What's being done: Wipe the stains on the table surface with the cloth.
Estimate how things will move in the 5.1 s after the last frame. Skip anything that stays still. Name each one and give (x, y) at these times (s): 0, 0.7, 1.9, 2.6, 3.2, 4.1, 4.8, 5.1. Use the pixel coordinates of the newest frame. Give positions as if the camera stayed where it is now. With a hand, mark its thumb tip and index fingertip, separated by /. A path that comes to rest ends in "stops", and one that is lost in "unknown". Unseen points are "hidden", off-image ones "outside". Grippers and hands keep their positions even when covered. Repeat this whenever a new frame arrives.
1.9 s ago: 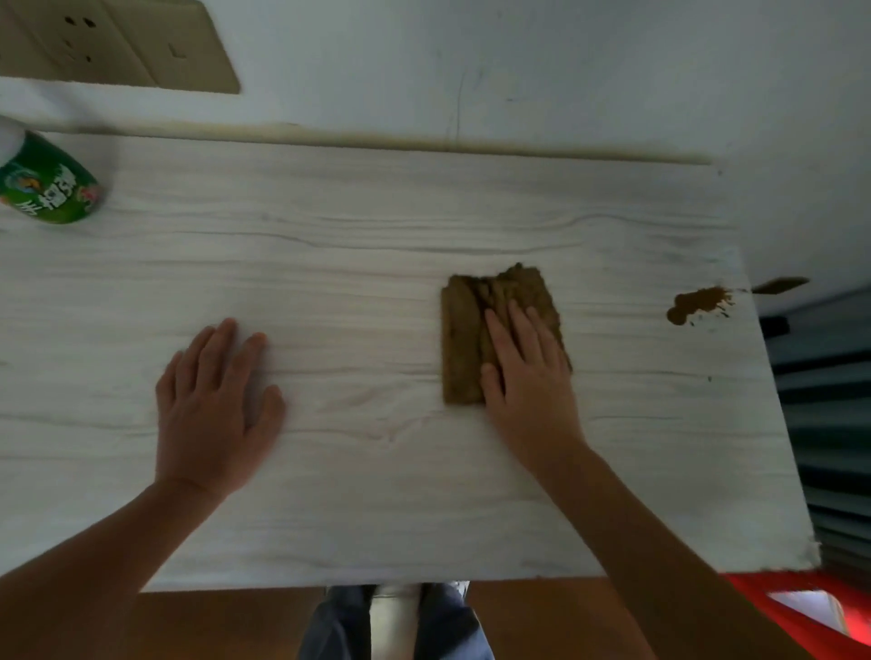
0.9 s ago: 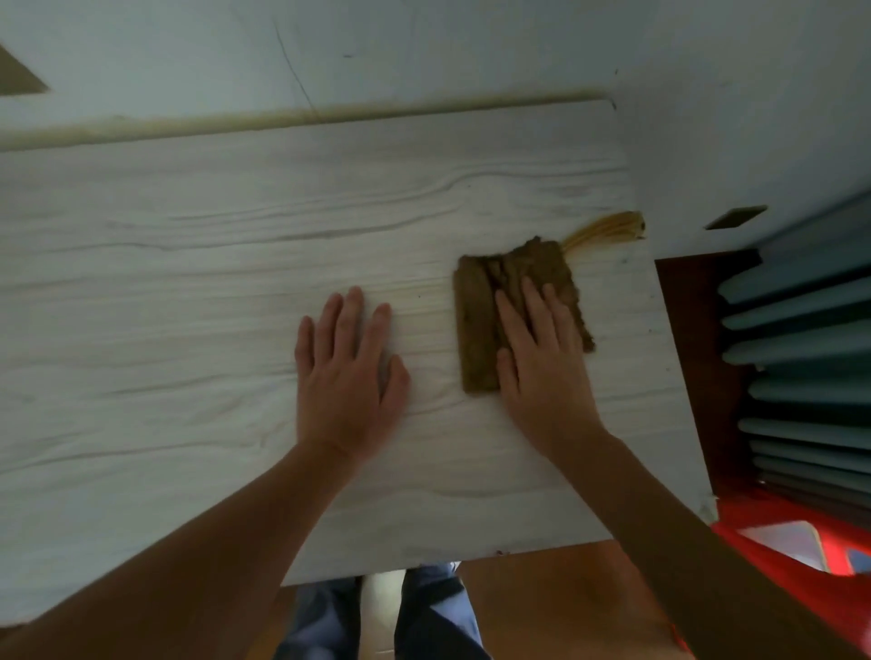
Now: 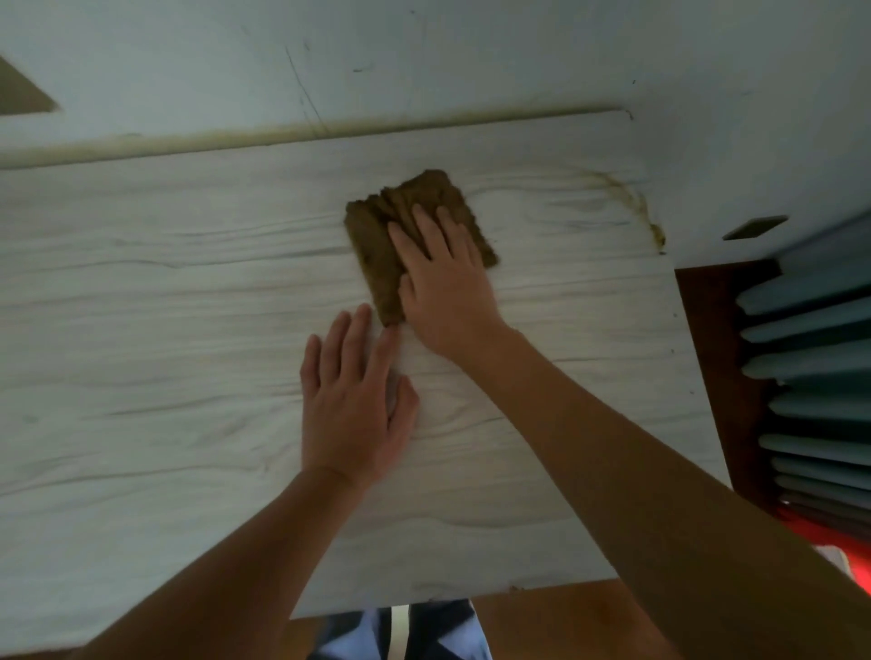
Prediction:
brown cloth: (416, 242) (495, 180) (605, 173) (585, 248) (607, 186) (667, 484) (461, 536) (357, 533)
left hand: (401, 378)/(383, 326) (401, 380)/(385, 327) (398, 377)/(382, 326) (402, 377)/(385, 326) (400, 379)/(383, 327) (402, 387)/(389, 333) (206, 471)/(217, 409) (137, 486)/(146, 430)
right hand: (411, 275)/(403, 227) (475, 202)/(479, 157) (584, 193)/(606, 156) (571, 269)/(586, 221) (602, 210)/(617, 171) (643, 509)/(663, 452) (435, 564)/(458, 499) (326, 562)/(351, 495)

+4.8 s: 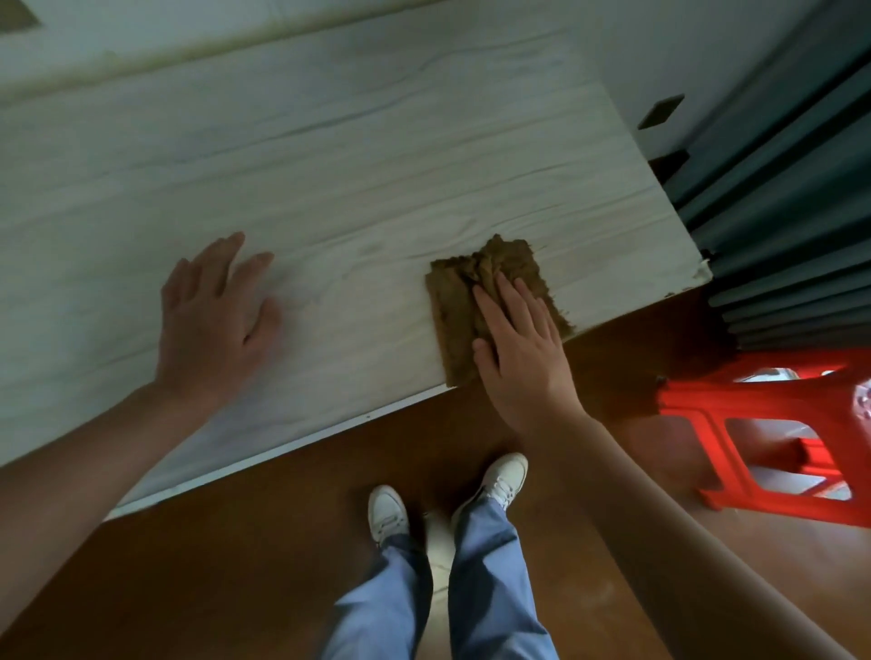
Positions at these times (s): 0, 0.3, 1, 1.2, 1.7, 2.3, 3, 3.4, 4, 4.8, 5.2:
brown cloth: (494, 308) (410, 322) (424, 251) (350, 267) (323, 288) (493, 163) (354, 229) (412, 94) (424, 226) (239, 379) (15, 454)
left hand: (267, 299)/(260, 259) (204, 336)/(195, 301) (201, 336)/(189, 299) (204, 337)/(190, 297) (203, 335)/(190, 296) (209, 332)/(189, 300) (240, 315)/(191, 296) (239, 318)/(190, 294) (250, 320)/(194, 294) outside outside
right hand: (479, 334)/(484, 283) (390, 351)/(396, 298) (407, 270)/(425, 226) (324, 291)/(340, 242) (303, 315)/(314, 264) (478, 182)/(487, 142) (358, 257)/(337, 221) (407, 114)/(404, 77) (409, 256)/(418, 208) (221, 420)/(227, 361) (4, 502)/outside

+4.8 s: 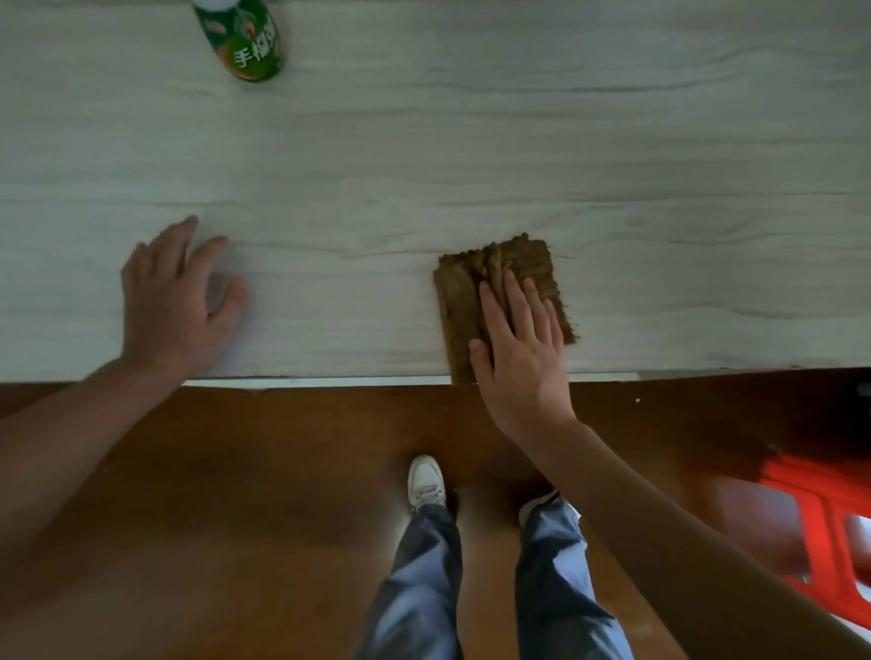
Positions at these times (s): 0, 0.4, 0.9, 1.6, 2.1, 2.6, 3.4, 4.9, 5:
brown cloth: (502, 303) (307, 304) (293, 301) (277, 303) (147, 315) outside (174, 223) (123, 241) (115, 229)
left hand: (237, 280)/(216, 241) (134, 302)/(115, 264) (126, 300)/(111, 263) (130, 304)/(115, 266) outside outside (43, 278)/(36, 244) (7, 267)/(35, 250) outside/(24, 237)
right hand: (479, 334)/(492, 284) (292, 340)/(290, 287) (280, 335)/(279, 284) (265, 333)/(273, 282) (129, 342)/(147, 292) outside (161, 252)/(176, 201) (112, 237)/(144, 220) (107, 228)/(136, 214)

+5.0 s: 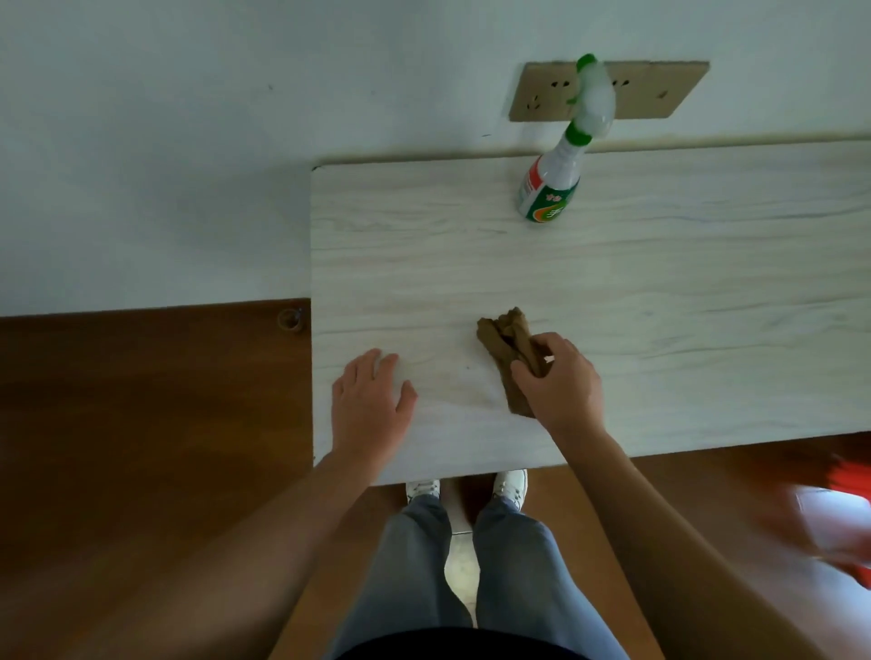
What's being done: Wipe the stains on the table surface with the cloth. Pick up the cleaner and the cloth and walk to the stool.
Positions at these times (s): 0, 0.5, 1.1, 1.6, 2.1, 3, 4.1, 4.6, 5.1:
brown cloth: (516, 361) (639, 334) (696, 293) (727, 314) (714, 469) outside outside outside outside
white and green spray bottle: (561, 165) (561, 165) (540, 170) (549, 189) (526, 334) outside outside outside outside
left hand: (405, 381)/(392, 361) (520, 233)/(500, 213) (579, 197)/(524, 168) (596, 205)/(549, 184) (569, 379)/(529, 331) outside outside outside outside
right hand: (518, 362)/(527, 347) (647, 323)/(656, 315) (702, 288)/(706, 281) (732, 311)/(739, 300) (716, 471)/(727, 459) outside outside outside outside

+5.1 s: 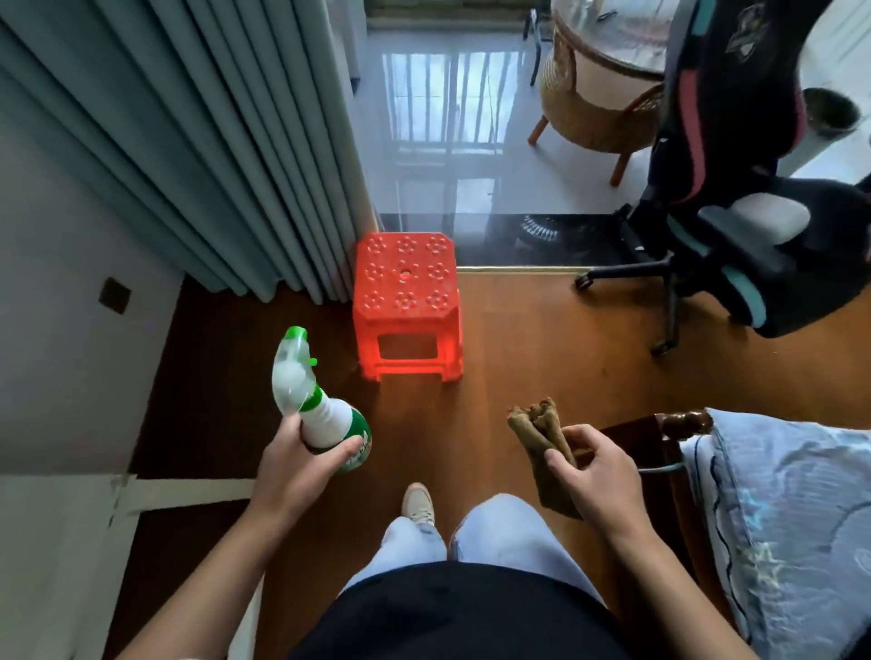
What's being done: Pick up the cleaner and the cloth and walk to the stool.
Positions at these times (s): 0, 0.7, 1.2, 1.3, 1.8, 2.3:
brown cloth: (547, 453) (515, 229) (463, 193) (458, 199) (424, 240) (422, 245)
white and green spray bottle: (323, 415) (360, 269) (356, 247) (357, 245) (370, 246) (372, 240)
left hand: (359, 446)/(330, 416) (398, 278)/(366, 274) (390, 254)/(360, 250) (388, 250)/(358, 247) (392, 249)/(369, 247) (390, 245)/(369, 237)
right hand: (546, 454)/(553, 444) (515, 229)/(516, 221) (463, 191)/(463, 186) (458, 197)/(458, 192) (423, 238)/(428, 234) (425, 246)/(430, 242)

